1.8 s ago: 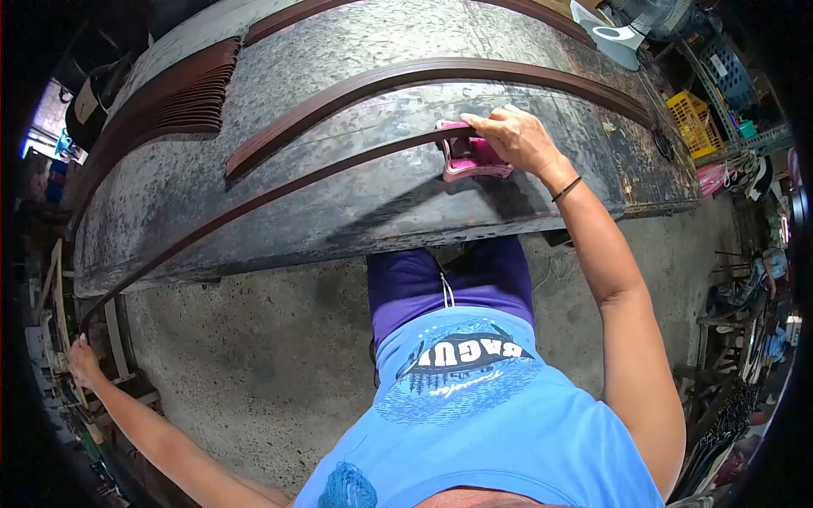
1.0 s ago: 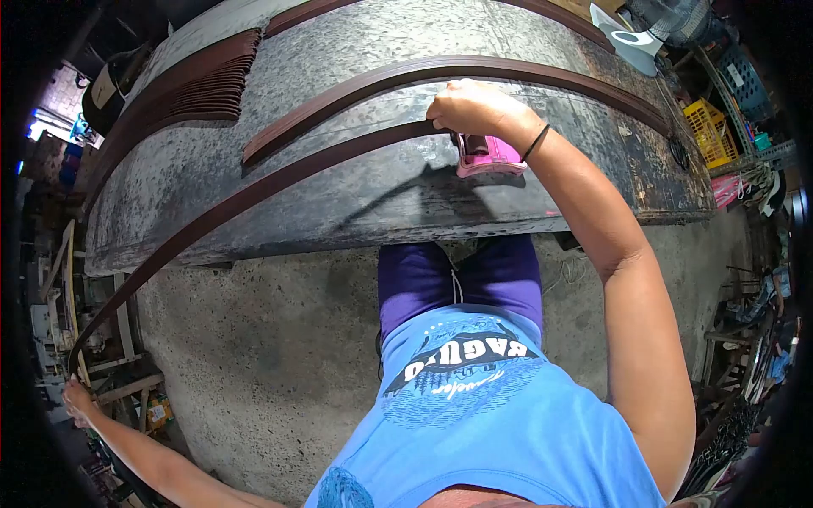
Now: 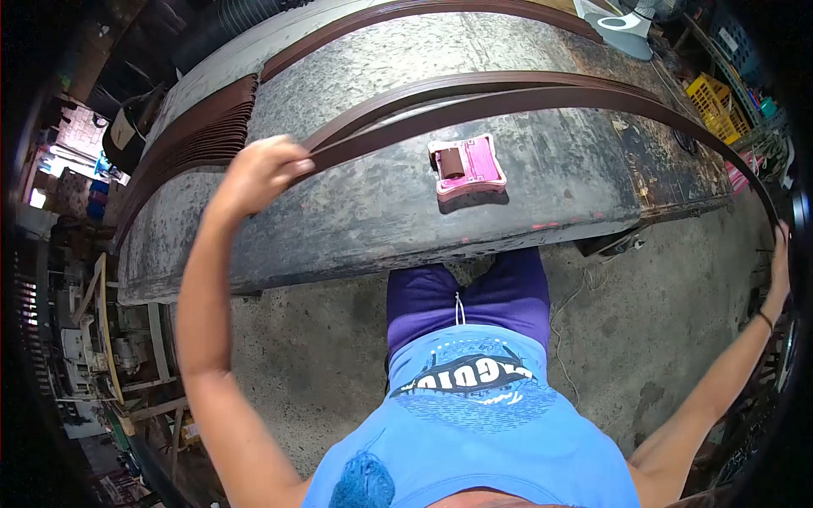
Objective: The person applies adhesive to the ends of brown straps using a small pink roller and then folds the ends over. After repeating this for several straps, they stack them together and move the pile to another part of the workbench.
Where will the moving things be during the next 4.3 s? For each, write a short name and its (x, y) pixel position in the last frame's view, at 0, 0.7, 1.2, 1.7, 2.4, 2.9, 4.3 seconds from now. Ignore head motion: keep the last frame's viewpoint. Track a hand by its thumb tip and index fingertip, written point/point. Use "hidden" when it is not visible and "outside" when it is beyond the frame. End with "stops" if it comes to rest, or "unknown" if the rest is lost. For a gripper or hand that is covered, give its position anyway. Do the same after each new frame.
long brown strap: (565, 97) (692, 136) (698, 147) (684, 150) (661, 157) (630, 155) (480, 145)
left hand: (305, 166)/(300, 160) (541, 129)/(531, 122) (537, 136)/(529, 130) (512, 140)/(506, 134) (463, 152)/(457, 147) (421, 162)/(410, 161) (247, 255)/(243, 254)

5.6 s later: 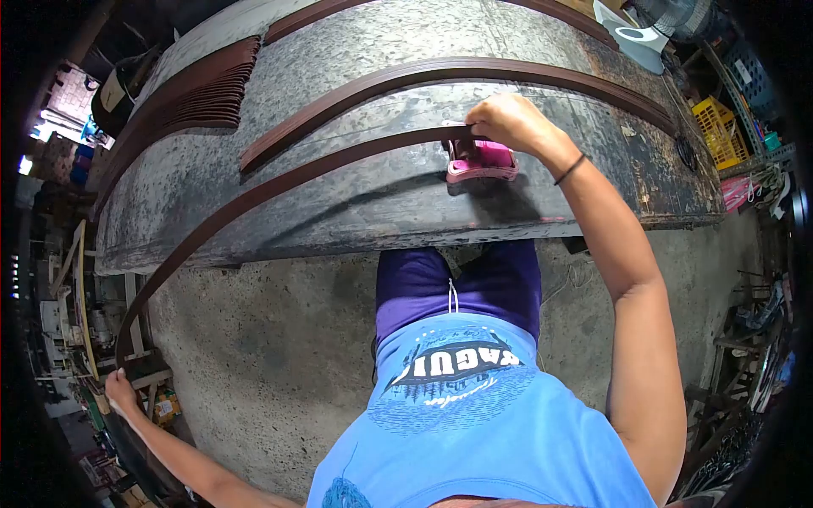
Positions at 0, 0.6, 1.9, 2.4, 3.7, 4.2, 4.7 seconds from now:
long brown strap: (254, 197) (212, 225) (471, 81) (478, 94) (522, 97) (516, 96) (427, 102)
left hand: (117, 370)/(114, 372) (96, 401)/(97, 407) (154, 105)/(143, 119) (245, 220)/(238, 217) (247, 225)/(221, 227) (249, 226)/(222, 227) (262, 229)/(242, 221)
right hand: (478, 129)/(472, 123) (420, 130)/(414, 124) (693, 127)/(697, 135) (648, 182)/(641, 179) (659, 205)/(673, 195) (668, 207)/(678, 207) (668, 209)/(658, 214)

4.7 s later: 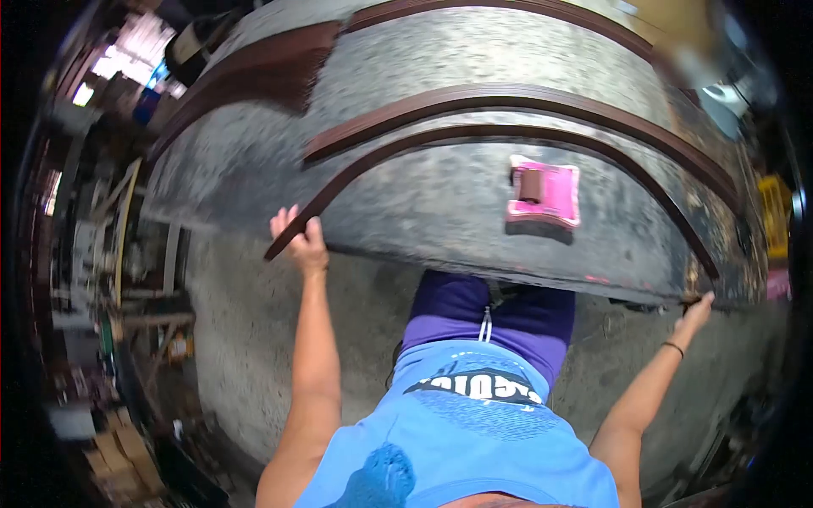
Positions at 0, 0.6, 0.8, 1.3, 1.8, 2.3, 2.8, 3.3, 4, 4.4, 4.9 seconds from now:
long brown strap: (502, 131) (471, 130) (462, 132) (454, 133) (453, 131) (466, 129) (482, 128) (487, 129) (446, 137) (436, 141) (463, 133)
left hand: (314, 219)/(296, 207) (314, 219)/(294, 210) (313, 220)/(294, 210) (319, 237)/(291, 215) (318, 238)/(291, 215) (317, 237)/(291, 216) (316, 237)/(292, 215) (316, 237)/(292, 216) (320, 234)/(291, 215) (316, 231)/(294, 215) (299, 224)/(306, 218)
right hand: (712, 291)/(701, 292) (705, 290)/(700, 303) (725, 303)/(731, 304) (398, 215)/(395, 164) (387, 200)/(382, 155) (386, 197)/(380, 155) (389, 193)/(387, 150) (388, 197)/(378, 157) (404, 212)/(410, 178) (407, 219)/(411, 185) (418, 249)/(422, 213)

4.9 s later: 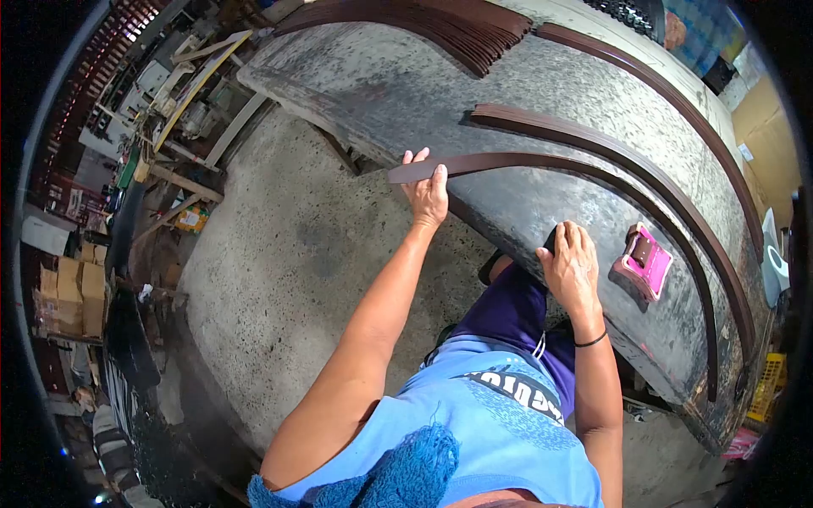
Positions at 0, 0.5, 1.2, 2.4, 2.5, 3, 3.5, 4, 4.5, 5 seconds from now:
long brown strap: (620, 183) (629, 189) (627, 185) (680, 230) (677, 229) (671, 188) (700, 207) (717, 156) (689, 114) (693, 114)
left hand: (441, 168)/(442, 167) (440, 162)/(436, 154) (444, 156)/(457, 174) (467, 176)/(462, 159) (468, 154)/(463, 147) (495, 67)/(493, 56) (514, 51)/(516, 45) (573, 53)/(568, 45) (589, 58)/(583, 53) (589, 55)/(584, 50)
right hand: (544, 252)/(563, 225) (542, 263)/(564, 232) (547, 274)/(567, 246) (711, 334)/(724, 300) (714, 328)/(725, 294) (761, 331)/(769, 285) (764, 334)/(768, 292) (767, 279)/(772, 249) (753, 237)/(759, 210) (750, 224)/(755, 199)

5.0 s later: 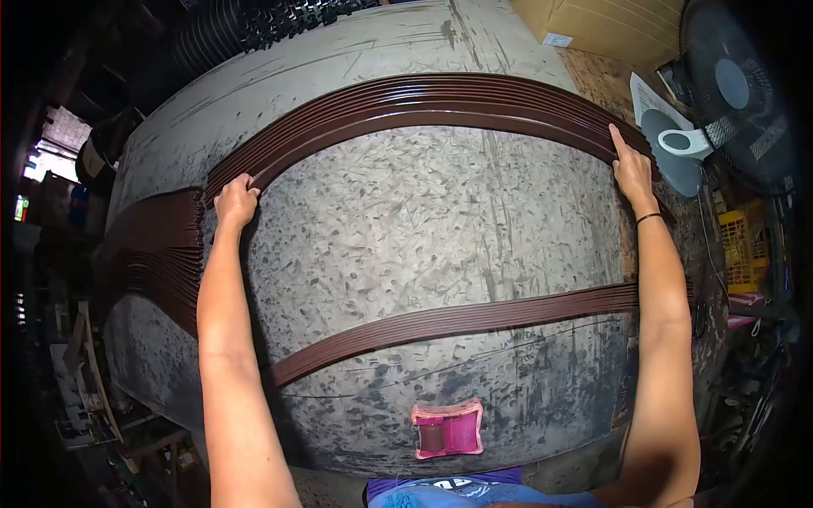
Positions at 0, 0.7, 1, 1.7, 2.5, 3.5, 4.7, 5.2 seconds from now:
long brown strap: (432, 117) (432, 112) (457, 112) (450, 112) (442, 112) (445, 115) (380, 116) (425, 105)
left hand: (256, 190)/(249, 185) (264, 188)/(254, 177) (261, 194)/(252, 189) (252, 194)/(239, 181) (253, 196)/(239, 188) (253, 200)/(236, 191) (258, 203)/(237, 199) (259, 201)/(228, 204)
right hand: (620, 162)/(613, 123) (608, 141)/(604, 126) (620, 166)/(614, 130) (620, 159)/(611, 124) (591, 170)/(597, 157) (591, 162)/(621, 160) stops

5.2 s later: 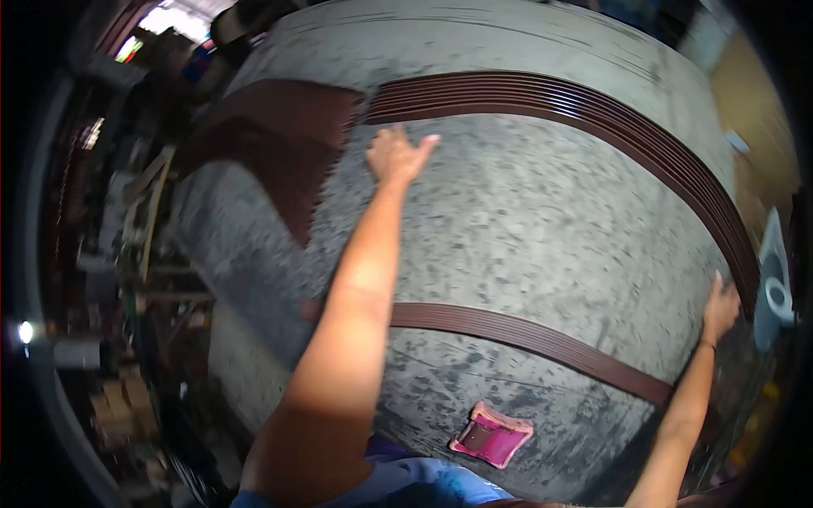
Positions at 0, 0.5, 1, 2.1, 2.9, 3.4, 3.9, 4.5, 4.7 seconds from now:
long brown strap: hidden hidden hidden hidden (578, 382) (521, 499) outside (483, 467) (499, 479)
left hand: (432, 140)/(394, 125) (649, 225)/(647, 195) (673, 229)/(666, 185) (554, 235)/(560, 198) (410, 343)/(394, 315) (435, 465)/(406, 466) (347, 495)/(341, 489) (352, 419)/(351, 384) (351, 414)/(348, 378)
right hand: (718, 273)/(734, 281) (709, 275)/(723, 270) (709, 273)/(727, 270) (703, 294)/(722, 300) (617, 409)/(634, 403) outside unknown

